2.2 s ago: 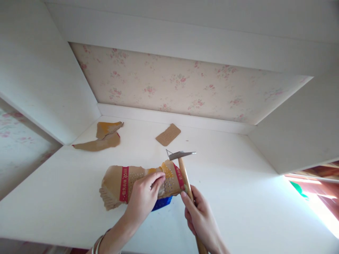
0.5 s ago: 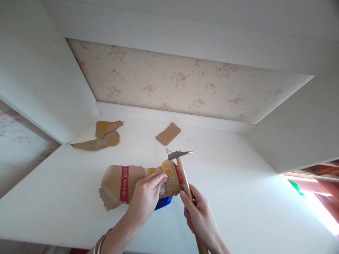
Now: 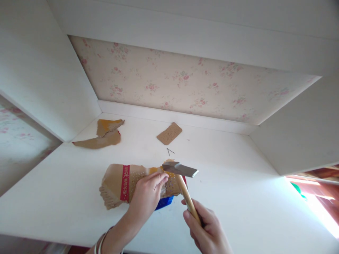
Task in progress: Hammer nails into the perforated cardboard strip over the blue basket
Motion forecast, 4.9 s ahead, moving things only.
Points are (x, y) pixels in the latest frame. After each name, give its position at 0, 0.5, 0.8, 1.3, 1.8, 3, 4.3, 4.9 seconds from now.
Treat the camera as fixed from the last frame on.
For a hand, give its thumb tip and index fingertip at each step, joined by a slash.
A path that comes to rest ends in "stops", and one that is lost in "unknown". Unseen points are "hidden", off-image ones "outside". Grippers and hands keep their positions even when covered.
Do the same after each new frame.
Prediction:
wooden-handled hammer: (188, 200) (192, 208) (190, 207) (189, 209) (188, 209) (192, 212) (193, 185) (198, 190)
left hand: (166, 178)/(171, 178) (166, 178)/(171, 181) (166, 179)/(171, 183) (165, 179)/(170, 184) (165, 179)/(170, 184) (165, 179)/(168, 187) (164, 180)/(170, 181) (169, 181)/(172, 182)
right hand: (185, 208)/(180, 208) (189, 219)/(182, 214) (186, 218)/(180, 214) (186, 220)/(181, 218) (187, 220)/(182, 218) (188, 221)/(183, 219) (183, 179)/(187, 187) (189, 180)/(193, 186)

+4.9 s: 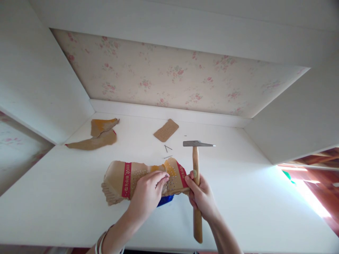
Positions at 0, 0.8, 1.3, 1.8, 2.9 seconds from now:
wooden-handled hammer: (197, 183) (201, 185) (200, 189) (204, 196) (195, 204)
right hand: (187, 174)/(192, 180) (192, 173)/(196, 176) (191, 173)/(194, 179) (199, 195)/(201, 210) (191, 212)/(199, 228)

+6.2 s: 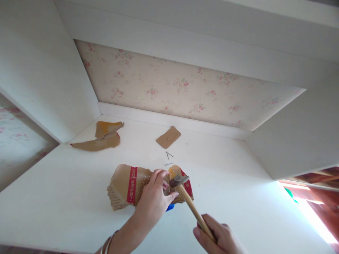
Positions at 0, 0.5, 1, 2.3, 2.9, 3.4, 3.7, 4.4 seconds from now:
wooden-handled hammer: hidden hidden (213, 203) (201, 187) (208, 196) stops
small metal nail: (170, 155) (170, 155) (170, 155) (170, 155) (170, 155) (172, 152) (181, 151) (184, 177)
left hand: (172, 192)/(170, 175) (173, 192)/(171, 175) (173, 192)/(171, 175) (172, 191)/(174, 178) (172, 189)/(176, 180) (167, 181)/(173, 177) (176, 191)/(175, 177) (176, 192)/(177, 179)

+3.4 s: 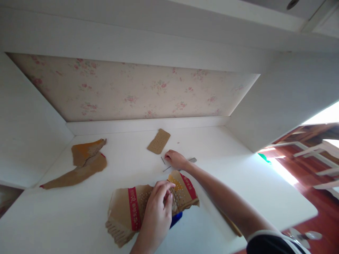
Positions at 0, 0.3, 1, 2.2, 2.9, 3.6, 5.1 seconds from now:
perforated cardboard strip with red bands: (153, 201) (153, 202) (153, 203) (156, 202) (155, 202) (154, 201) (160, 192)
small metal nail: (166, 157) (175, 154) (185, 183) (184, 186) (185, 184) (187, 180) hidden
left hand: (169, 194)/(175, 187) (180, 200)/(176, 185) (181, 200)/(179, 187) (182, 200)/(179, 186) (183, 201)/(178, 185) (181, 201)/(175, 184) (186, 197)/(183, 184)
right hand: (164, 159)/(163, 155) (174, 157)/(173, 154) (188, 183)/(186, 186) (185, 187)/(181, 188) (187, 185)/(185, 188) (189, 182)/(185, 186) (189, 182)/(186, 183)

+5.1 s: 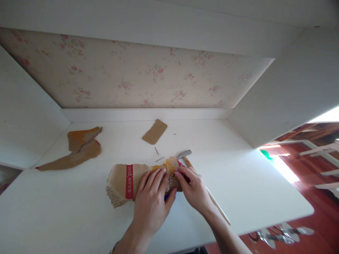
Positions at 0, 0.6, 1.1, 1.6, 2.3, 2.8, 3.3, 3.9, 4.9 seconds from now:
wooden-handled hammer: (201, 181) (201, 181) (201, 181) (201, 181) (201, 181) (202, 181) (212, 191) (204, 203) (199, 206)
left hand: (173, 187)/(172, 174) (173, 188)/(171, 176) (176, 193)/(174, 185) (176, 193)/(175, 187) (171, 182)/(173, 176) (174, 178)/(176, 178) (174, 176)/(176, 179) (173, 176)/(174, 180) (172, 176)/(174, 181)
right hand: (178, 173)/(174, 174) (178, 173)/(174, 178) (177, 175)/(174, 184) (175, 175)/(172, 184) (198, 180)/(198, 172) (198, 179)/(196, 178) (203, 187)/(208, 203) (199, 209)/(209, 224) (196, 212)/(207, 227)

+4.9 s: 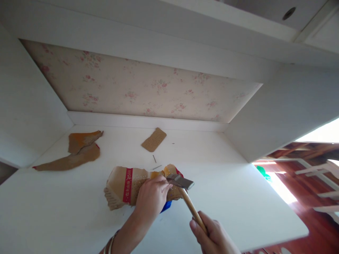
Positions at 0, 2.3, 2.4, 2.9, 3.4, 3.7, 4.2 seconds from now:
left hand: (169, 184)/(170, 189) (172, 185)/(171, 184) (172, 186)/(169, 186) (172, 189)/(169, 175) (172, 189)/(169, 174) stops

